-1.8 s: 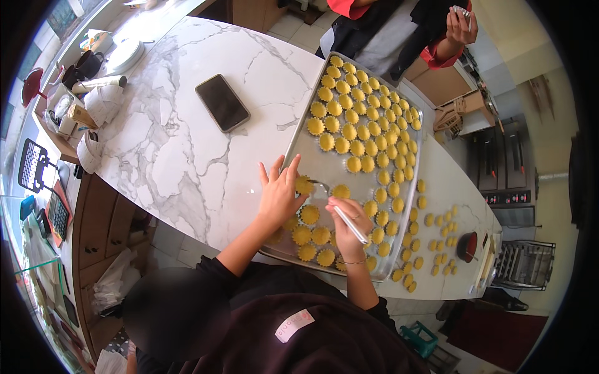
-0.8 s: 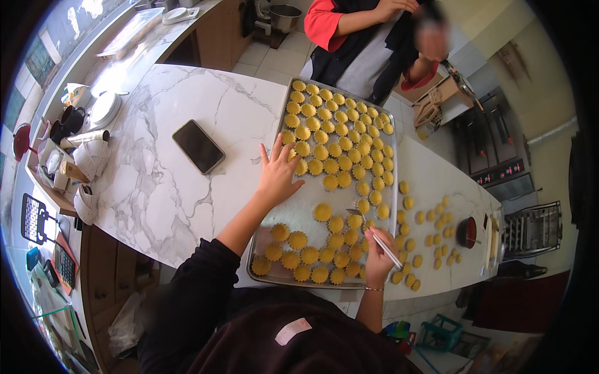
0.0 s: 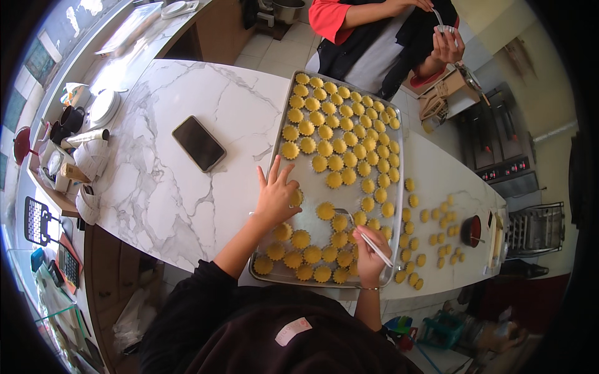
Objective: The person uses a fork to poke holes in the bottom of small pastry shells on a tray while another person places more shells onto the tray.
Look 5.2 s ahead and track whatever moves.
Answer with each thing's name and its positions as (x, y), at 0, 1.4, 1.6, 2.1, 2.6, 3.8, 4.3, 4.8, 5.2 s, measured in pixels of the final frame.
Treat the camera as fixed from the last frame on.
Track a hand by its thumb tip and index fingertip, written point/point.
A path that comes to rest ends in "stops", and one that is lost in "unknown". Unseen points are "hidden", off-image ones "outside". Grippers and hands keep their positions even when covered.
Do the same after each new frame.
metal fork: (363, 236) (308, 233) (305, 233) (313, 232) (303, 235) (390, 247) (384, 244) (325, 218) (316, 225)
pastry shell in fluted tin: (295, 197) (292, 207) (292, 208) (292, 207) (291, 208) (295, 222) stops
pastry shell in fluted tin: (320, 164) (320, 164) (320, 164) (320, 164) (320, 164) (319, 163) (310, 177) (296, 198) (296, 198)
left hand: (296, 210)/(295, 188) (292, 219)/(290, 198) (292, 218)/(290, 199) (292, 217)/(290, 198) (292, 218)/(291, 198) (319, 174)/(313, 156) (311, 184)/(303, 170) (299, 207)/(290, 191) (300, 207)/(291, 190)
right hand: (357, 233)/(363, 227) (301, 231)/(300, 222) (299, 232)/(298, 222) (305, 229)/(304, 219) (299, 235)/(297, 225) (382, 244)/(387, 238) (375, 241)/(381, 234) (318, 219)/(320, 212) (311, 224)/(308, 214)

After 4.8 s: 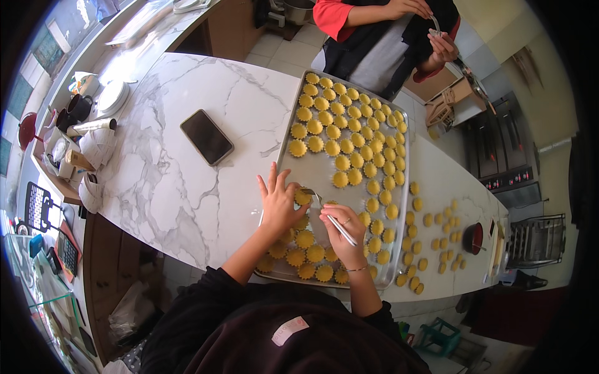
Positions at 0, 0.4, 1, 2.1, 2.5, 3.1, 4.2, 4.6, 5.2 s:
metal fork: (330, 217) (321, 223) (319, 222) (313, 227) (375, 230) (408, 263) (386, 230) (382, 229) (387, 226)
pastry shell in fluted tin: (302, 196) (302, 196) (302, 196) (303, 196) (295, 194) (287, 196) stops
left hand: (304, 205)/(296, 189) (305, 205)/(297, 188) (306, 205)/(298, 189) (304, 207)/(298, 189) (299, 204)/(292, 186) (332, 206)/(332, 190) (361, 213)/(360, 195) stops
right hand: (323, 217)/(325, 210) (316, 222)/(314, 212) (313, 225)/(312, 212) (309, 228)/(306, 217) (367, 228)/(371, 220) (403, 261)/(409, 256) (382, 232)/(386, 225) (380, 231)/(381, 224) (382, 229)/(386, 221)

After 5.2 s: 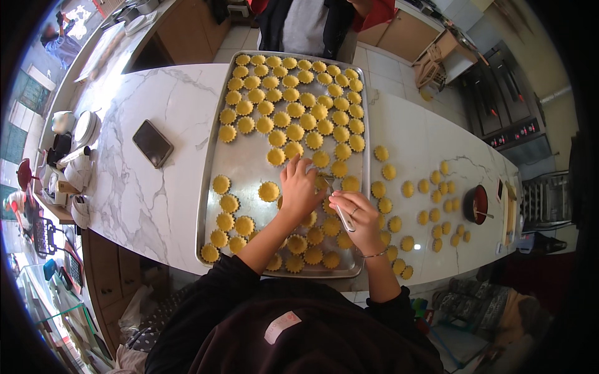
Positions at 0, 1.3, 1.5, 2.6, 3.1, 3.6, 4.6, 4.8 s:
metal fork: (337, 203) (335, 206) (364, 199) (350, 194) (352, 197) (359, 195) (396, 199) (393, 201)
pastry shell in fluted tin: (339, 169) (339, 169) (339, 169) (337, 172) (340, 173) (340, 173) (335, 180) (333, 185)
left hand: (322, 188)/(315, 171) (322, 189)/(315, 173) (321, 191)/(315, 174) (338, 181)/(331, 165) (337, 181)/(332, 167) (339, 181)/(332, 168) (333, 188)/(328, 175) (332, 194)/(327, 181)
right hand: (332, 207)/(333, 198) (331, 211)/(330, 202) (357, 200)/(359, 191) (346, 196)/(346, 185) (348, 196)/(347, 188) (354, 197)/(352, 186) (390, 200)/(395, 191) (388, 203)/(392, 194)

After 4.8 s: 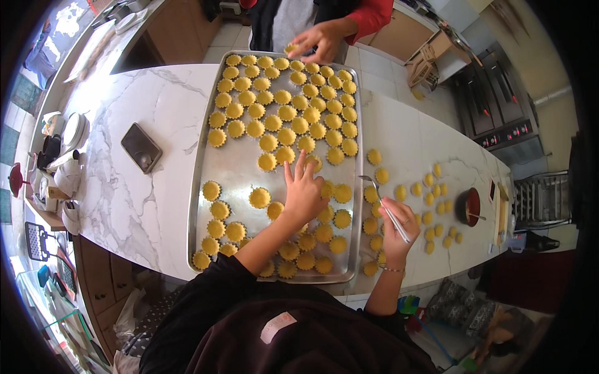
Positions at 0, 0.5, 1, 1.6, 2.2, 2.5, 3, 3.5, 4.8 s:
metal fork: (387, 208) (379, 206) (296, 200) (278, 206) (281, 210) (278, 211) (285, 209) (277, 212) (362, 204)
pastry shell in fluted tin: (259, 197) (260, 189) (262, 181) (260, 183) (261, 182) (261, 182) (260, 181) (261, 182) hidden
pastry shell in fluted tin: (326, 189) (309, 193) hidden hidden hidden hidden hidden hidden hidden
left hand: (324, 198)/(319, 185) (276, 174)/(260, 157) (271, 191)/(256, 177) (270, 191)/(256, 177) (269, 192)/(258, 177) (268, 192)/(259, 177) (269, 191)/(258, 178) (268, 193)/(258, 177) (289, 167)/(289, 144)
right hand: (381, 209)/(386, 201) (374, 208)/(379, 201) (294, 203)/(290, 194) (277, 208)/(269, 200) (279, 210)/(271, 202) (277, 213)/(269, 204) (283, 212)/(276, 202) (278, 214)/(269, 205) (357, 205)/(363, 199)

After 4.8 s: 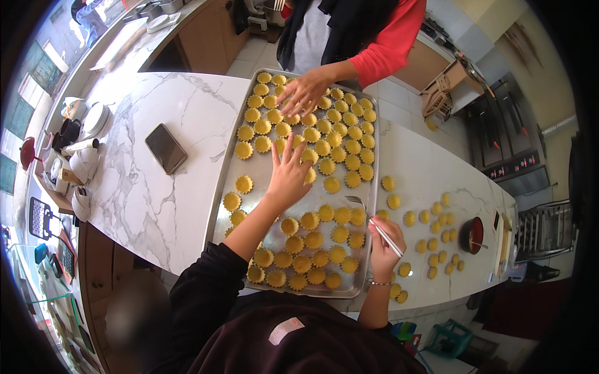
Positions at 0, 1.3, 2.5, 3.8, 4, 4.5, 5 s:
metal fork: (374, 225) (321, 212) (318, 213) (375, 214) (377, 220) (347, 208) (344, 209)
pastry shell in fluted tin: (308, 175) (306, 187) (305, 188) (303, 190) (290, 196) (284, 198) (284, 198)
left hand: (308, 186)/(311, 164) (303, 203)/(300, 179) (303, 199)/(300, 182) (301, 201)/(296, 187) (288, 208)/(280, 195) (329, 200)/(325, 180) (332, 197)/(326, 181)
right hand: (370, 226)/(376, 221) (317, 214)/(317, 206) (316, 215)/(313, 207) (368, 215)/(373, 208) (371, 221)/(377, 213) (344, 209)/(344, 200) (340, 209)/(340, 200)

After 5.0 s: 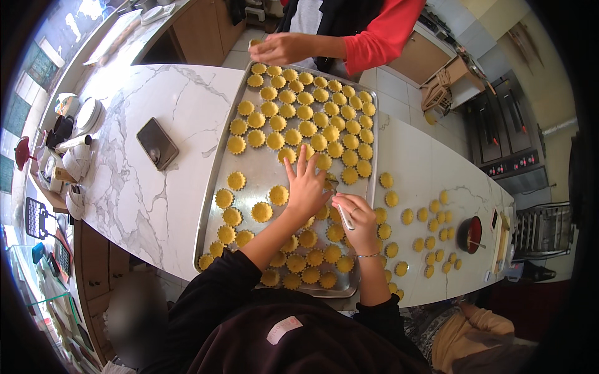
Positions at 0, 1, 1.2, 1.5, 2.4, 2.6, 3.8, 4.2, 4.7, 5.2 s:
metal fork: (340, 207) (347, 208) (349, 210) (341, 208) (398, 230) (392, 223) (358, 195) (364, 202) (356, 201) (362, 204)
pastry shell in fluted tin: (328, 182) (328, 182) (327, 182) (328, 182) (342, 205) stops
left hand: (327, 192)/(322, 176) (327, 192)/(322, 175) (327, 193)/(322, 175) (326, 193)/(323, 175) (340, 214)/(334, 197) (346, 204)/(340, 185) (343, 185)/(337, 170) stops
right hand: (336, 206)/(335, 197) (340, 207)/(342, 199) (343, 209)/(345, 200) (336, 210)/(336, 201) (393, 229)/(399, 224) (385, 224)/(393, 218) (354, 197)/(354, 187) (360, 199)/(360, 190) stops

